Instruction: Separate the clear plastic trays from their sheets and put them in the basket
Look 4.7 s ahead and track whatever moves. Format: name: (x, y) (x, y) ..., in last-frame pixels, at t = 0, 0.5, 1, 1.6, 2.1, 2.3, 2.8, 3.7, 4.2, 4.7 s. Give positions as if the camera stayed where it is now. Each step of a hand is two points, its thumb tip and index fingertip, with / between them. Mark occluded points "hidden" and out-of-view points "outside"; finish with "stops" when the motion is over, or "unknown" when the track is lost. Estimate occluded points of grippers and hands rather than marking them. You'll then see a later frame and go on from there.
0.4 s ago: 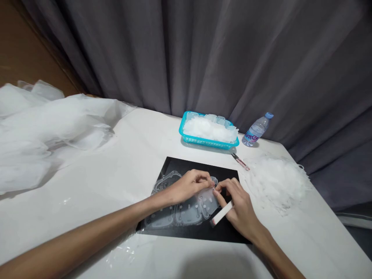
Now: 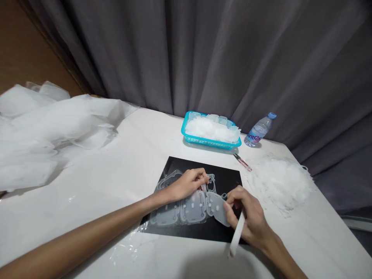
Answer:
clear plastic tray: (219, 208) (215, 209) (228, 215) (214, 199) (213, 197) (213, 196) (215, 190) (219, 196) (212, 204) (212, 189)
clear plastic sheet trim: (201, 182) (201, 185) (210, 188) (201, 177) (201, 170) (202, 170) (197, 167) stops
white craft knife: (238, 232) (220, 213) (252, 228) (245, 209) (250, 210) (251, 214) (248, 207) (245, 212) (236, 220) (238, 219)
left hand: (212, 177)/(207, 183) (210, 201)/(212, 195) (209, 199)/(208, 195) (219, 193)/(210, 181) (217, 201)/(208, 197) (214, 198)/(211, 196) (219, 194)/(211, 193) (218, 197)/(210, 196) (225, 199)/(215, 199) (220, 189)/(216, 189)
right hand: (226, 203)/(228, 208) (209, 199)/(209, 197) (231, 206)/(234, 208) (226, 191)/(228, 192) (229, 194)/(230, 198) (227, 196)/(228, 198) (227, 190)/(225, 180) (229, 189)/(230, 187) (224, 195)/(218, 188) (227, 193)/(227, 194)

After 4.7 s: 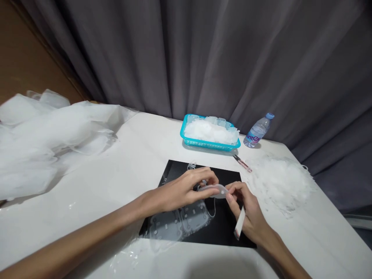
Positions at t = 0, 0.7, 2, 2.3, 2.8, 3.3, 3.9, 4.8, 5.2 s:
clear plastic tray: (213, 191) (215, 195) (211, 195) (215, 203) (218, 197) (215, 202) (215, 197) (211, 194) (209, 197)
white craft knife: (240, 222) (242, 218) (238, 218) (241, 218) (243, 218) (243, 210) (244, 209) (243, 214) (234, 215)
left hand: (221, 192)/(217, 192) (218, 199)/(215, 200) (213, 190)/(208, 190) (218, 200)/(213, 199) (218, 197)/(214, 190) (221, 198)/(219, 185) (216, 191)/(209, 198) (215, 190)/(211, 193) (213, 201)/(207, 198)
right hand: (228, 195)/(228, 196) (229, 195)/(228, 193) (220, 199)/(223, 202) (224, 196)/(220, 194) (229, 193)/(228, 193) (223, 195)/(220, 193) (227, 192)/(227, 188) (226, 193)/(225, 194) (220, 195)/(221, 197)

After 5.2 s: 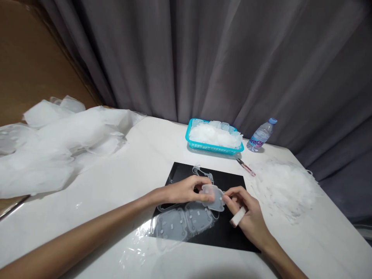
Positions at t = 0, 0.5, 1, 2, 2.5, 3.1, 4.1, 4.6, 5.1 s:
clear plastic tray: (213, 198) (212, 199) (213, 196) (212, 195) (206, 170) hidden hidden hidden hidden
white craft knife: (238, 216) (235, 212) (237, 210) (223, 228) (217, 234) (215, 229) (248, 220) (233, 220) (234, 225)
left hand: (217, 202)/(211, 199) (217, 202)/(214, 201) (214, 200)/(211, 198) (216, 190)/(216, 187) (209, 162)/(205, 164) (208, 133)/(206, 134) (188, 234)/(204, 218) (192, 249)/(208, 212) (193, 248)/(206, 214)
right hand: (224, 196)/(225, 198) (224, 195)/(222, 192) (223, 195)/(222, 189) (210, 223)/(213, 198) (205, 227)/(218, 224) (203, 222)/(218, 222) (245, 202)/(220, 207) (213, 207)/(210, 204) (213, 216)/(210, 218)

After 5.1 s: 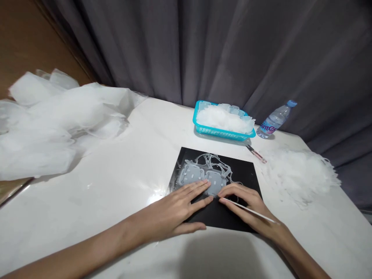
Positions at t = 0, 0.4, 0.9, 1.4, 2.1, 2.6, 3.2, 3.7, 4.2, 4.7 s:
clear plastic tray: (214, 183) (214, 183) (214, 183) (214, 183) (216, 174) (204, 180) (204, 182) (204, 175) (202, 176) (206, 181)
clear plastic sheet trim: (214, 165) (214, 165) (214, 165) (214, 165) (214, 165) (222, 174) (212, 165) (222, 174) (217, 166) (221, 169)
white craft knife: (247, 209) (244, 214) (247, 223) (242, 220) (252, 207) (256, 211) (219, 183) (232, 165) (232, 187) (234, 179)
left hand: (204, 230)/(215, 198) (205, 229)/(217, 198) (204, 227)/(218, 199) (202, 226)/(214, 197) (205, 170)/(202, 178) (216, 182)/(208, 186) (210, 181)/(205, 188) (205, 168)/(200, 175) (210, 180)/(207, 179) (211, 171)/(208, 176)
right hand: (224, 200)/(220, 202) (221, 203)/(215, 202) (223, 203)/(215, 203) (220, 190)/(212, 178) (230, 184)/(221, 175) (242, 179)/(228, 179) (209, 176)/(211, 180) (224, 154)/(225, 162) (213, 176)/(213, 182) (233, 167)/(232, 168)

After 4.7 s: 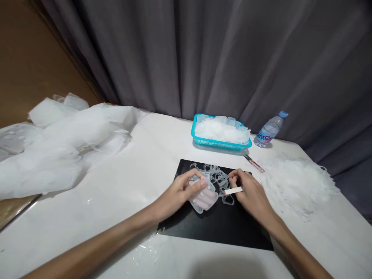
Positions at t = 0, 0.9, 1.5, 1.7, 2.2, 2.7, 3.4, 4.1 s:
clear plastic tray: (203, 194) (196, 187) (194, 182) (193, 182) (195, 152) hidden hidden hidden
white craft knife: (234, 191) (226, 229) (224, 215) (223, 216) (219, 214) (219, 213) (238, 206) (234, 214)
left hand: (209, 183)/(207, 188) (190, 154)/(207, 174) (183, 149)/(206, 169) (183, 148)/(205, 168) (200, 144)/(200, 145) (205, 142)/(205, 144) (196, 246)/(208, 209) (197, 244)/(207, 209)
right hand: (232, 178)/(231, 179) (214, 220)/(220, 225) (213, 204)/(223, 206) (213, 204)/(223, 207) (210, 202)/(219, 207) (209, 201)/(219, 205) (232, 195)/(213, 198) (212, 209)/(210, 212)

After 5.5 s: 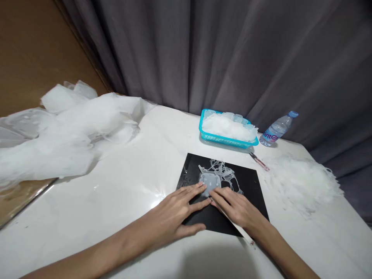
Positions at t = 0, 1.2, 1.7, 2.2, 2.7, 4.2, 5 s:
clear plastic tray: (209, 184) (261, 153) (220, 188) (226, 184) (220, 192) (206, 179) (210, 181)
clear plastic sheet trim: (223, 173) (226, 176) (222, 175) (222, 176) (222, 176) (233, 184) hidden
white craft knife: (235, 224) (295, 169) (259, 200) (292, 196) (231, 219) (267, 200) (315, 174)
left hand: (204, 229)/(214, 201) (197, 194)/(196, 198) (211, 189)/(208, 178) (215, 186)/(211, 194) (214, 194)/(209, 201) (208, 170)/(207, 170) (210, 172)/(210, 172)
right hand: (217, 205)/(207, 195) (273, 150)/(268, 159) (233, 192)/(225, 195) (252, 180)/(248, 194) (223, 193)/(217, 189) (246, 175)/(245, 179) (318, 162)/(321, 159)

